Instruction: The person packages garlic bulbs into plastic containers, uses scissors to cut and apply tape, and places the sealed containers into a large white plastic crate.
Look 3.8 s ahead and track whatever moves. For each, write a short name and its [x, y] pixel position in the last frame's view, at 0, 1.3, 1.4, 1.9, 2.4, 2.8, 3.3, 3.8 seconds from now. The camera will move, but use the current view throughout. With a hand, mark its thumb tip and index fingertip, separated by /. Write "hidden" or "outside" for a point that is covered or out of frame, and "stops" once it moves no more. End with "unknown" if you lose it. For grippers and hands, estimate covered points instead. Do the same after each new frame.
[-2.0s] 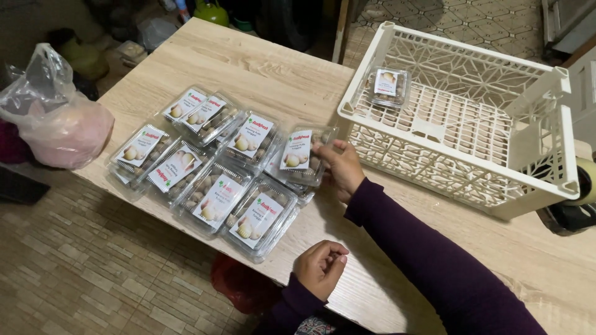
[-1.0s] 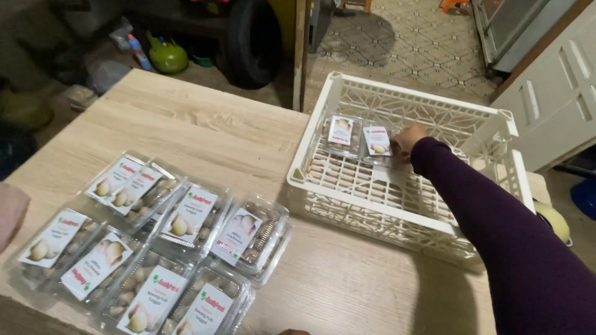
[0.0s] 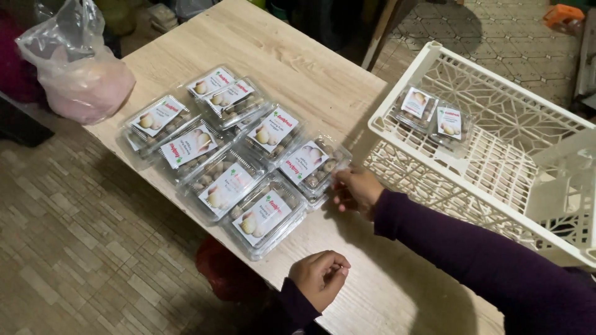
clear labeled garlic container: [314, 165] [396, 137] stops
clear labeled garlic container: [273, 131] [273, 131] [273, 131] [269, 132] [385, 75] [440, 152] stops
right hand: [337, 175]/[331, 177] [428, 159]/[424, 150] [443, 125]/[451, 115] [285, 144]/[289, 152] [414, 89]/[427, 94] [468, 154]/[462, 152] [490, 123]/[496, 111] [285, 148]/[285, 154]

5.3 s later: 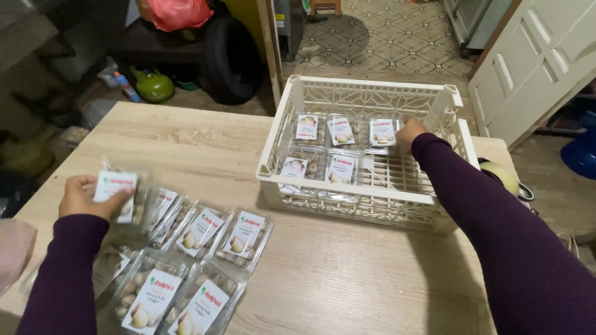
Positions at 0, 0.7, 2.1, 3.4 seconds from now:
clear labeled garlic container: [121, 195] [336, 124] [413, 130] [408, 134]
clear labeled garlic container: [202, 307] [202, 307] [217, 304] [376, 168]
left hand: [130, 193]/[99, 185] [260, 234]/[243, 195] [219, 315]/[190, 287] [136, 319]/[132, 323]
right hand: [400, 131]/[405, 119] [346, 120]/[353, 116] [418, 135]/[427, 134] [375, 160]/[378, 158]

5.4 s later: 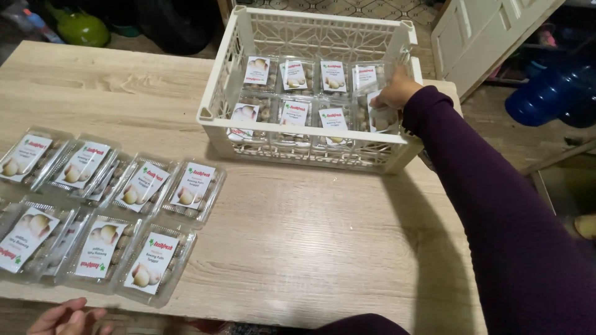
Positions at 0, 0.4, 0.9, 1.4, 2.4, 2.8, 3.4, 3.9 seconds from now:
clear labeled garlic container: [377, 112] [367, 117] [369, 116] [386, 123] stops
clear labeled garlic container: [154, 262] [154, 262] [154, 262] [164, 261] [223, 83] [278, 57] [269, 75] [265, 72]
left hand: [80, 324]/[73, 307] [80, 320]/[66, 311] [123, 305]/[116, 294] [138, 287]/[115, 294] [174, 303]/[178, 300] [34, 304]/[33, 302] outside outside
right hand: [372, 104]/[399, 68] [383, 107]/[388, 91] [382, 127]/[390, 123] [365, 89]/[367, 75] [238, 86]/[245, 81] [284, 57]/[288, 52] [273, 78]/[289, 56] [276, 71]/[285, 50]

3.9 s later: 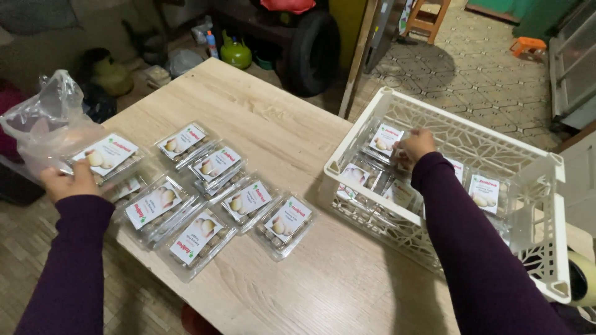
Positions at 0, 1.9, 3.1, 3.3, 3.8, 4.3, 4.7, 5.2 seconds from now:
clear labeled garlic container: [105, 158] [417, 152] stops
clear labeled garlic container: [155, 205] [158, 217] [468, 161] [472, 169] [458, 169] stops
clear labeled garlic container: [198, 238] [198, 238] [198, 238] [197, 238] [202, 264] [395, 184] [521, 172] [497, 173]
left hand: [84, 160]/[70, 166] [148, 241]/[150, 240] [177, 265]/[178, 264] [178, 271]/[179, 271] [185, 310]/[185, 297] [300, 322]/[296, 301] [189, 305]/[182, 293] [133, 237]/[137, 233]
right hand: [398, 145]/[412, 131] [371, 195]/[363, 182] [478, 178]/[487, 171] [465, 167]/[484, 169] [455, 151]/[457, 134] [406, 198]/[399, 193] [516, 173]/[535, 171] [506, 177]/[528, 181]

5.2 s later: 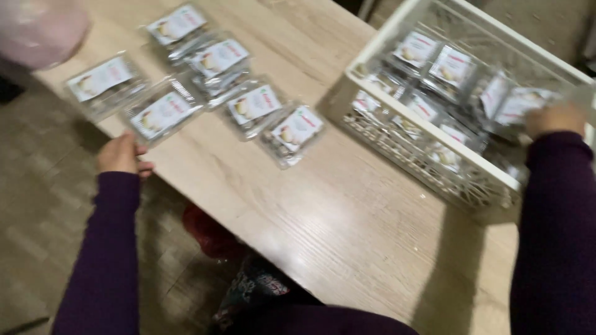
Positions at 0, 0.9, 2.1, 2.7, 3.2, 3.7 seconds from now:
clear labeled garlic container: [162, 114] [194, 163] [398, 83] stops
clear labeled garlic container: [103, 83] [103, 83] [110, 83] [103, 90] [392, 55] [440, 104]
left hand: [133, 139]/[138, 136] [169, 188]/[171, 186] [105, 95]/[97, 121] [97, 104]/[90, 107] [296, 116]/[285, 107] [190, 76]/[186, 85]
right hand: [532, 112]/[553, 118] [467, 111]/[474, 84] [404, 80]/[406, 82] [463, 50]/[472, 31] [414, 39]/[406, 39] [454, 98]/[460, 102]

